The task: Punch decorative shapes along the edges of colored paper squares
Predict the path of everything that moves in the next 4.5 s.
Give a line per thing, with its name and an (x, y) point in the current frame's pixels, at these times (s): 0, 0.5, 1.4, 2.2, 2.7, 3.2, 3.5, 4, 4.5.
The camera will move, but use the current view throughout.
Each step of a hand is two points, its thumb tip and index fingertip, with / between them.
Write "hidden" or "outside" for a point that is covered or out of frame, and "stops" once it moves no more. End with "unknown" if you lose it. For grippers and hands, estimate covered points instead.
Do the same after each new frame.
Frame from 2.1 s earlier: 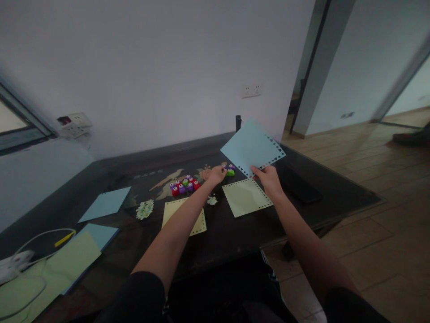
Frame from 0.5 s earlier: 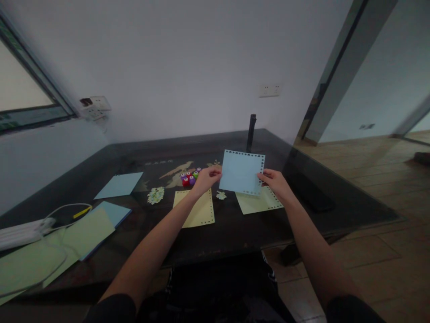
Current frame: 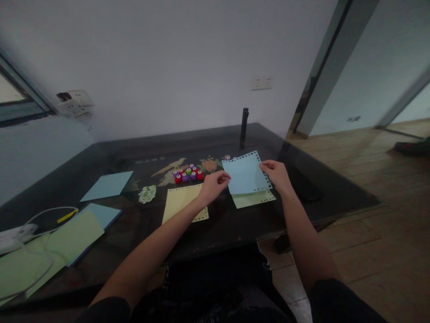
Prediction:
blue paper square with punched edges: (247, 174) (251, 187) (250, 189) (250, 189) (245, 190) stops
left hand: (228, 181)/(230, 180) (234, 195)/(236, 193) (237, 200)/(240, 195) (237, 200)/(240, 195) (192, 185)/(195, 183) (180, 195)/(180, 185) (181, 199)/(180, 187) stops
right hand: (259, 165)/(259, 166) (263, 177)/(260, 174) (262, 181)/(259, 175) (260, 181)/(259, 174) (246, 174)/(245, 172) (200, 185)/(197, 181) (197, 194)/(199, 183) stops

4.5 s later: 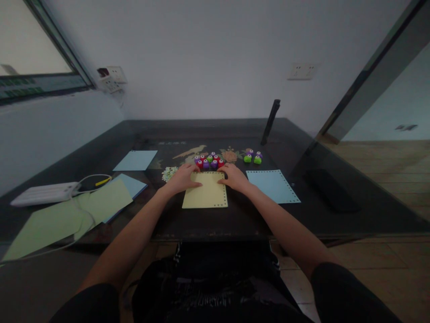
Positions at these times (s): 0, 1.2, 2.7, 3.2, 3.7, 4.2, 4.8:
yellow paper square with punched edges: (206, 190) (206, 163) (194, 151) (196, 151) (200, 150) (206, 152) (209, 153)
red craft punch: (220, 164) hidden hidden (225, 163) (235, 163) stops
left hand: (201, 185)/(199, 173) (197, 167)/(199, 166) (197, 165)/(197, 167) (198, 166)/(198, 168) (204, 166)/(203, 170) (208, 169)/(206, 174) (210, 171)/(209, 174)
right hand: (219, 182)/(218, 172) (221, 167)/(220, 167) unknown

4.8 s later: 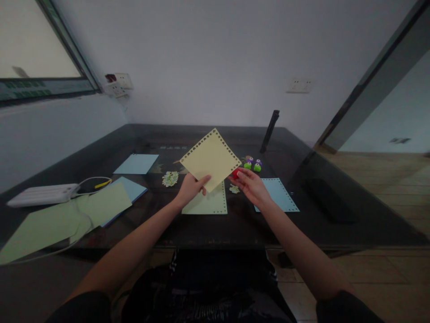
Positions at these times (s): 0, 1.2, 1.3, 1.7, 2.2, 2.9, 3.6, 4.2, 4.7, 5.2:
left hand: (210, 177)/(209, 180) (214, 182)/(213, 186) (214, 182)/(212, 187) (214, 183)/(209, 190) (214, 183)/(208, 191) (214, 183)/(206, 192) stops
right hand: (238, 173)/(239, 171) (232, 179)/(235, 176) stops

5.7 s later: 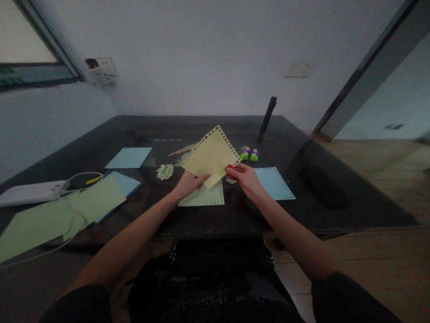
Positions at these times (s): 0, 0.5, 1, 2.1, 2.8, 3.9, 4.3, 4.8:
left hand: (210, 175)/(201, 184) (209, 175)/(200, 186) (210, 176)/(201, 185) (210, 176)/(203, 185) (213, 179)/(208, 188) (212, 176)/(211, 182) stops

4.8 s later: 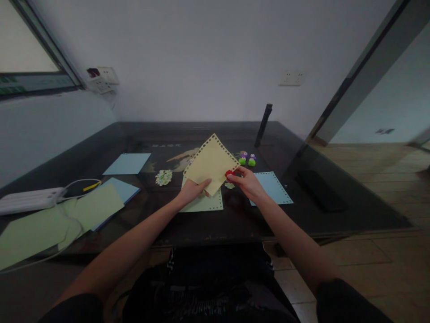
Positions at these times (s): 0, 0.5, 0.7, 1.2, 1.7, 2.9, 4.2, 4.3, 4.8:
left hand: (210, 181)/(211, 185) (211, 181)/(211, 185) (211, 181)/(210, 186) (210, 179)/(209, 183) (210, 179)/(208, 185) (210, 180)/(210, 183) (209, 180)/(208, 182) (209, 180)/(208, 182) (207, 177)/(206, 178)

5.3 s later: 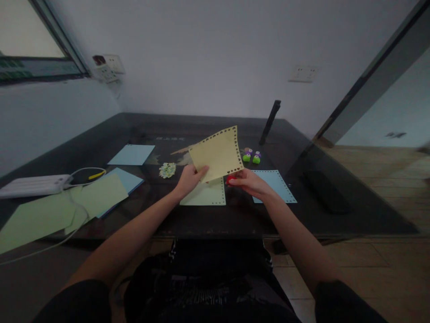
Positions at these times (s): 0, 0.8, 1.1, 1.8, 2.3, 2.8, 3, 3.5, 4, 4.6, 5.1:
yellow paper square with punched edges: (217, 154) (209, 150) (211, 152) (215, 156) (227, 149) (227, 152) (227, 153) (227, 155) (224, 172) stops
red craft punch: (230, 179) (258, 154) (257, 157) stops
left hand: (207, 168)/(208, 172) (205, 164)/(205, 171) (206, 166)/(206, 173) (208, 168)/(208, 176) (221, 164)/(220, 170) (221, 169)/(219, 175) (221, 169)/(219, 175) (223, 171)/(221, 178) (214, 163)/(217, 161) (227, 181)/(225, 183) (226, 181)/(226, 184)
right hand: (229, 183)/(226, 173) (257, 154)/(257, 151) (253, 156)/(253, 157) (249, 156)/(249, 154) (242, 166)/(243, 169) (243, 169)/(245, 171) (243, 170)/(244, 172) (244, 169)/(244, 172) (238, 172)/(239, 176) (229, 180)/(231, 181) (229, 180)/(230, 182)

